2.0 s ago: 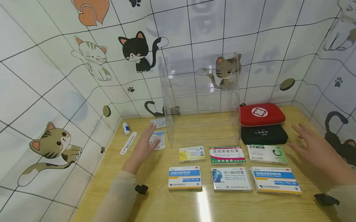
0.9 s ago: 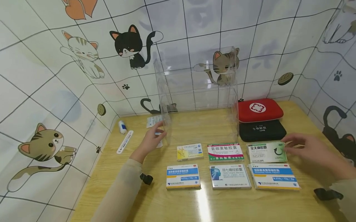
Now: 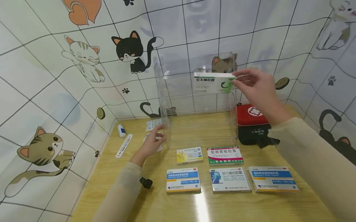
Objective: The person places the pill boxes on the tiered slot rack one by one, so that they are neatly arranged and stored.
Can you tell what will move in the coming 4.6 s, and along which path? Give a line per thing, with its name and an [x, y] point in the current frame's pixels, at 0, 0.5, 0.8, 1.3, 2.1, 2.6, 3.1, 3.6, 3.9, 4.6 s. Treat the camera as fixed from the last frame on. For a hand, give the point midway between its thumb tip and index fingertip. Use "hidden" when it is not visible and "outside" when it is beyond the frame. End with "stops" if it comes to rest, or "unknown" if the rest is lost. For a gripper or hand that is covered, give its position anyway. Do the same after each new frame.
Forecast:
white and green medicine box: [214, 83] [184, 60] [180, 63] [180, 66] stops
blue, white and orange medicine box: [274, 179] [274, 179] [274, 179] [274, 179] [274, 179] [274, 179] [278, 175] [279, 171] [267, 133] [224, 46]
right hand: [235, 78] [201, 54] [196, 54] [196, 58] [241, 120] [274, 159] [286, 174] [291, 163] [284, 127] [245, 39]

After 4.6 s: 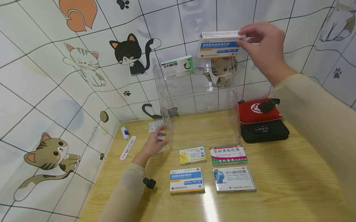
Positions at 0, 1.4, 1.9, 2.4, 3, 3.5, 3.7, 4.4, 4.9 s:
blue, white and orange medicine box: [219, 45] [211, 59] stops
white, magenta and green medicine box: [229, 154] [229, 154] [229, 154] [228, 154] [231, 153] [221, 134] [211, 118] [184, 78] [177, 86]
right hand: [242, 36] [233, 62] [243, 129] [243, 151] [245, 149] [240, 129] [230, 113] [200, 73] [192, 80]

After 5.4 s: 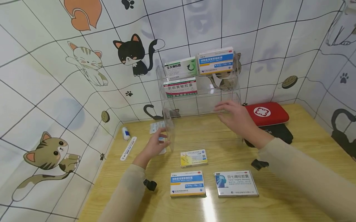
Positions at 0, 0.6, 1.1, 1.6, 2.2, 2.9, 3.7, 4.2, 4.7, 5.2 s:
white medicine box with teal head picture: [236, 184] [236, 184] [236, 183] [237, 183] [238, 181] [222, 99] [217, 74] [215, 80] stops
right hand: [219, 113] [247, 152] [247, 178] [250, 178] [253, 172] [243, 96] [235, 65] [232, 73] [218, 116] [204, 169]

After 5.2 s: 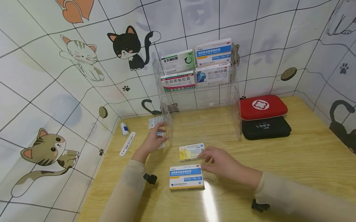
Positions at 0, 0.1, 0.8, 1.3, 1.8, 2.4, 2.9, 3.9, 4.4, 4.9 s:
blue, white and orange medicine box: [186, 177] [186, 177] [187, 177] [187, 155] [184, 100] [185, 94] [182, 100] stops
small yellow and white medicine box: [192, 152] [192, 152] [192, 152] [192, 152] [192, 152] [192, 152] [192, 152] [198, 156] [210, 112] [217, 90]
right hand: [202, 163] [201, 168] [202, 172] [205, 149] [203, 97] [200, 89] [200, 113] [208, 151] [227, 109] [232, 85]

